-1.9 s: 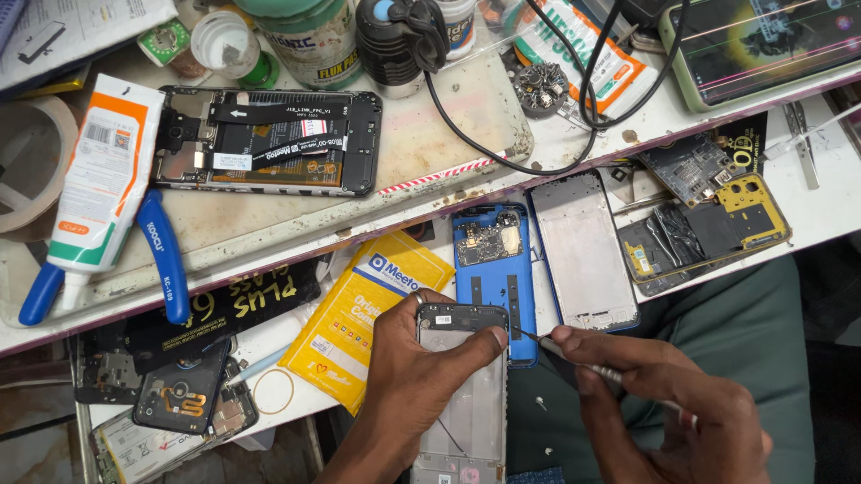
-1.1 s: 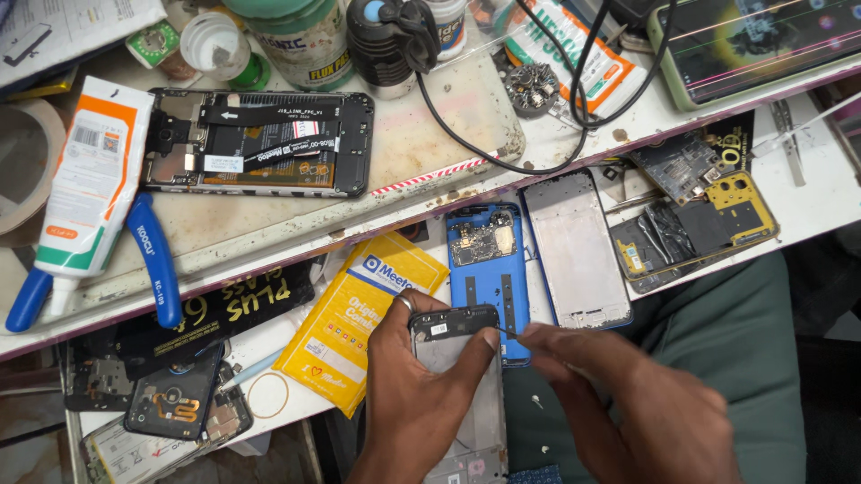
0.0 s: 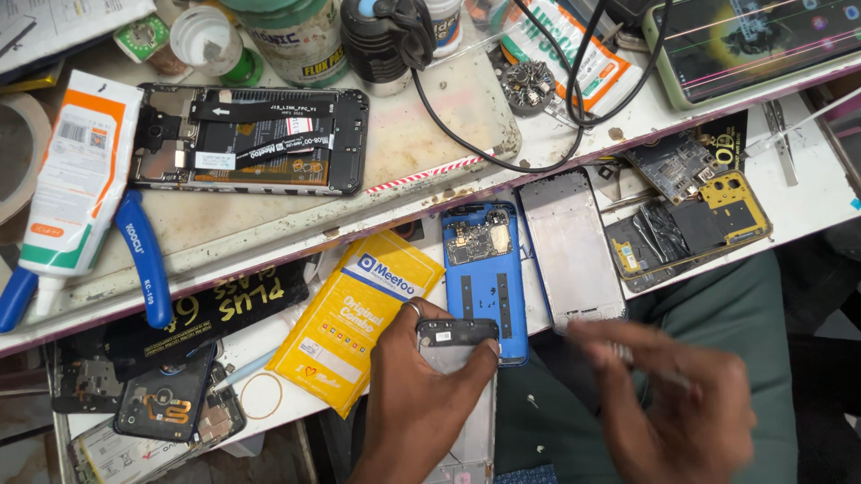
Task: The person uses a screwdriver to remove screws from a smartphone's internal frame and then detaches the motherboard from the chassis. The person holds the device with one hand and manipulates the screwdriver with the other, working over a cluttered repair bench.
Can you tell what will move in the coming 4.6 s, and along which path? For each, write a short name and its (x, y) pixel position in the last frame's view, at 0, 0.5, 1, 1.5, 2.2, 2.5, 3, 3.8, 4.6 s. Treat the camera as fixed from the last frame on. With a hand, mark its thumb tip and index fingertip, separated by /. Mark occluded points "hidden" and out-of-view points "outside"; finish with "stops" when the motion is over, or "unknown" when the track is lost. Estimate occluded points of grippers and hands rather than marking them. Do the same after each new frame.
silver precision screwdriver with red cap: (630, 356) (571, 301) (595, 328) (593, 329) (594, 331) (594, 331) (599, 334) (619, 372) (671, 397)
grey smartphone internal frame with black end cover: (459, 407) (457, 406) (465, 404) (465, 404) (464, 406) (464, 405) (463, 408) (470, 400) (494, 407)
left hand: (491, 347)/(460, 328) (489, 344)/(459, 330) (497, 339)/(474, 321) (496, 339)/(473, 321) (496, 341)/(476, 322) (496, 342)/(476, 323) (500, 336)/(476, 322) (503, 333)/(484, 338) (528, 353)/(498, 346)
right hand: (598, 342)/(648, 350) (563, 305)/(583, 299) (604, 327)/(634, 316) (600, 326)/(630, 315) (602, 330)/(630, 316) (604, 331)/(632, 317) (606, 333)/(637, 322) (617, 369)/(655, 373) (706, 386)/(770, 393)

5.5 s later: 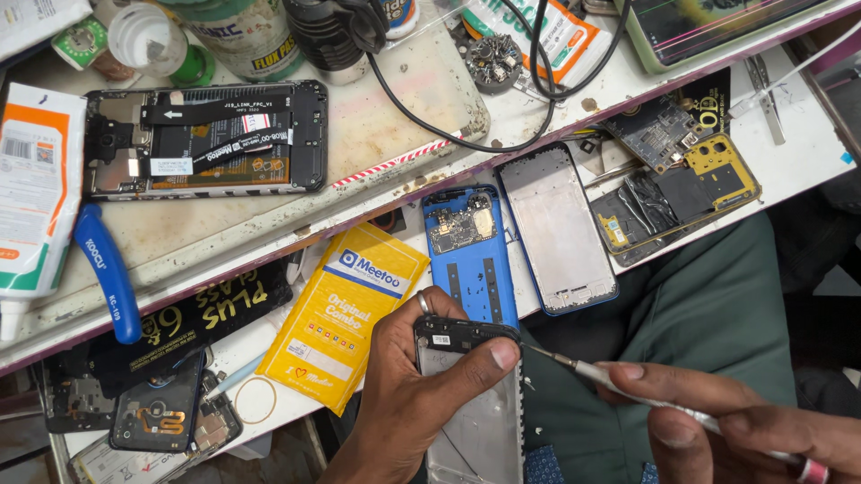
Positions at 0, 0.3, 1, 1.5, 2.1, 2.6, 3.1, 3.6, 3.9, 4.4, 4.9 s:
silver precision screwdriver with red cap: (659, 403) (658, 400) (624, 408) (629, 408) (620, 410) (571, 373) (564, 344) (562, 353) (583, 329) (553, 306) (586, 310)
grey smartphone internal frame with black end cover: (474, 414) (476, 414) (470, 409) (465, 411) (468, 409) (455, 404) (444, 408) (449, 406) (448, 404) (449, 403) (455, 400)
left hand: (507, 350)/(474, 345) (509, 353)/(480, 344) (518, 354)/(474, 340) (513, 347)/(470, 345) (511, 352)/(473, 346) (493, 341)/(460, 342) (479, 342)/(448, 336) (479, 342)/(454, 337) (478, 336)/(444, 328) (480, 333)/(453, 329) (483, 331)/(461, 320)
right hand: (679, 391)/(661, 386) (678, 388)/(662, 383) (656, 426)/(641, 411) (688, 422)/(640, 391) (640, 413)/(644, 431) (564, 386)/(584, 393) (528, 367)/(573, 337) (539, 346)/(587, 354) (568, 328)/(600, 330) (547, 310)/(571, 308) (595, 306)/(625, 296)

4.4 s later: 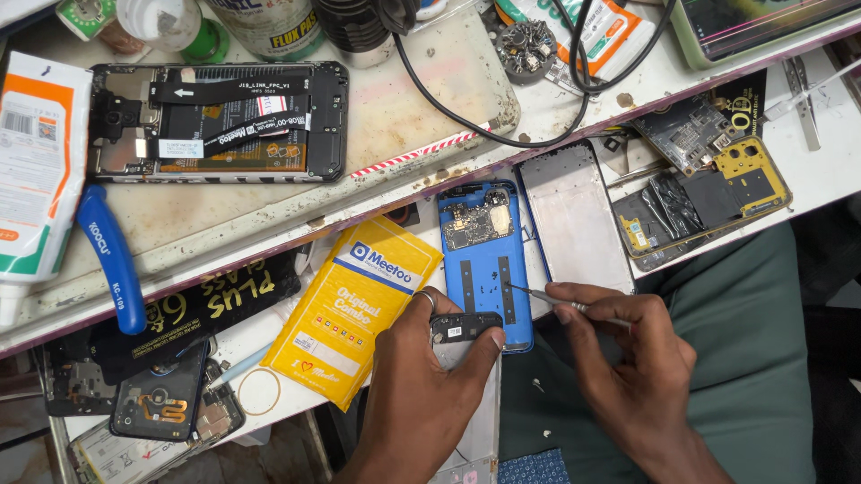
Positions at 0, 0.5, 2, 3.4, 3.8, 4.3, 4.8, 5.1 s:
silver precision screwdriver with red cap: (576, 307) (612, 312) (597, 312) (594, 315) (605, 317) (618, 339) (620, 374) (623, 379)
grey smartphone internal frame with black end cover: (465, 402) (472, 399) (483, 408) (491, 409) (493, 409) (488, 408) stops
left hand: (500, 331)/(471, 325) (503, 329)/(479, 316) (516, 336)/(497, 331) (515, 337)/(501, 332) (512, 334)/(498, 333) (510, 331)/(492, 331) stops
right hand: (569, 310)/(596, 309) (622, 308)/(654, 300) (602, 308)/(623, 296) (608, 309)/(616, 299) (615, 311)/(633, 297) (620, 323)/(664, 323) (596, 364)/(652, 367) (601, 369)/(663, 371)

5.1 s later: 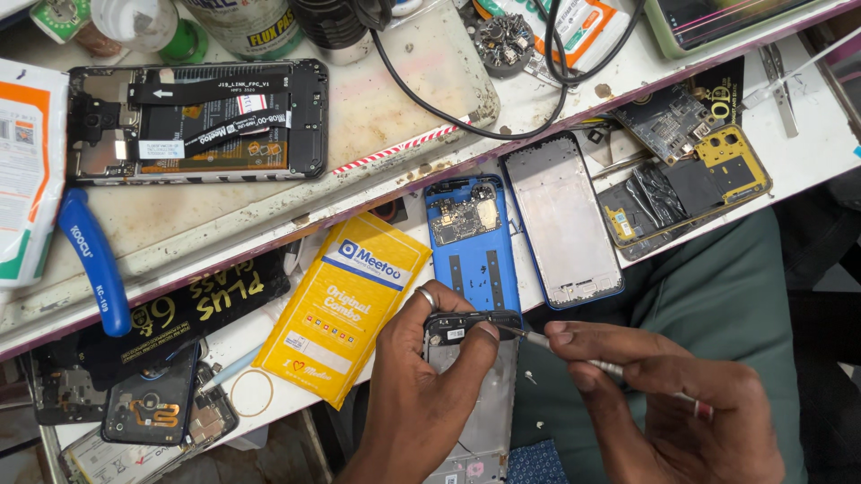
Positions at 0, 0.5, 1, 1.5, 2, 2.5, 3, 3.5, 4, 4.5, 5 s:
silver precision screwdriver with red cap: (608, 367) (628, 363) (648, 358) (668, 354) (669, 353) (649, 336) (644, 329) (660, 350) (663, 366) (637, 384) (599, 354)
grey smartphone internal frame with black end cover: (472, 403) (463, 388) (452, 373) (501, 394) (513, 406) (521, 404) (524, 404) (524, 394) (530, 397) (534, 391) (520, 379)
left hand: (489, 329)/(476, 328) (480, 327)/(461, 322) (473, 325)/(458, 311) (511, 327)/(492, 317) (526, 340)/(509, 328) (531, 348)/(513, 324) (534, 356)/(519, 325) (513, 343)/(515, 327) (510, 340)/(516, 320) (521, 347)/(525, 324) (502, 334)/(498, 306)
right hand: (587, 358)/(646, 358) (520, 396)/(512, 383) (543, 392)/(526, 378) (644, 334)/(725, 333) (664, 334)/(735, 318) (656, 310)/(698, 306) (646, 305)/(691, 290) (662, 325)/(734, 314) (662, 347)/(751, 333) (620, 376)/(668, 374) (549, 364)/(616, 328)

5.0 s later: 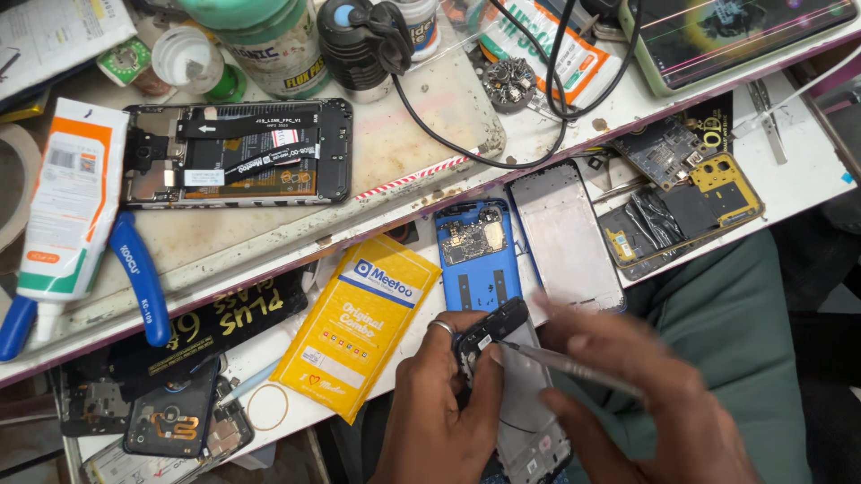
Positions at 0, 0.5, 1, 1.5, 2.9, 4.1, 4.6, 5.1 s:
silver precision screwdriver with red cap: (581, 370) (591, 383) (567, 312) (569, 305) (582, 312) (586, 320) stops
grey smartphone internal frame with black end cover: (515, 397) (512, 419) (464, 419) (465, 414) (486, 389) (485, 398) (496, 402) (495, 405)
left hand: (497, 354)/(493, 328) (500, 379)/(496, 364) (469, 359)/(461, 349) (468, 347)/(460, 335) (471, 331)/(474, 318) (488, 347)/(482, 331) (492, 346)/(486, 333) (497, 356)/(485, 337)
right hand: (537, 379)/(596, 346) (565, 370)/(617, 376) (554, 318)/(572, 311) (559, 307)/(580, 297) (576, 309)/(603, 294) (579, 313)/(606, 298) (586, 311)/(610, 293) (586, 308)/(611, 293)

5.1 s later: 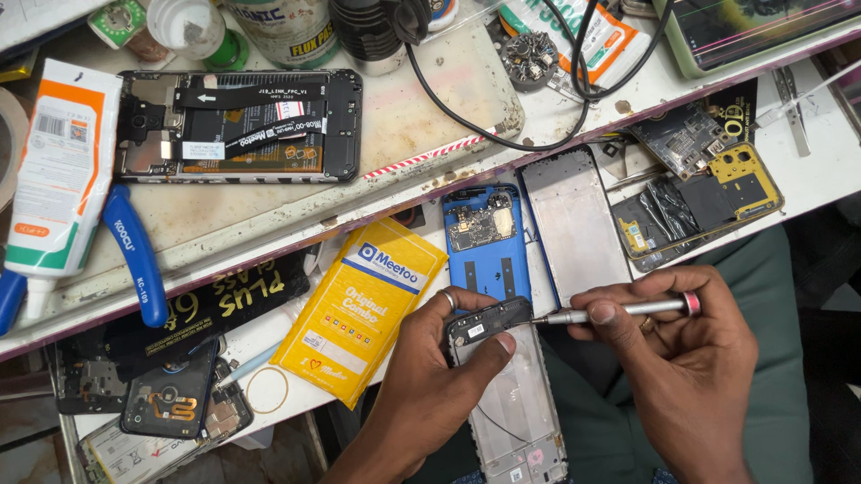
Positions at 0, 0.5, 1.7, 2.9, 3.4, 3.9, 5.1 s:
silver precision screwdriver with red cap: (611, 312) (611, 313) (609, 312) (589, 364) (600, 356) hidden (709, 388)
grey smartphone internal frame with black end cover: (507, 395) (510, 396) (507, 396) (511, 399) (515, 395) (442, 390) (589, 406)
left hand: (510, 346)/(498, 325) (513, 341)/(502, 325) (505, 335)/(505, 324) (506, 340)/(507, 325) (509, 341)/(507, 320) (441, 383)/(427, 360) (562, 392)/(557, 341)
right hand: (607, 300)/(634, 285) (605, 302)/(630, 289) (606, 302)/(636, 287) (551, 354)/(603, 355) (570, 368)/(592, 335) (629, 411)/(644, 401) (724, 371)/(774, 354)

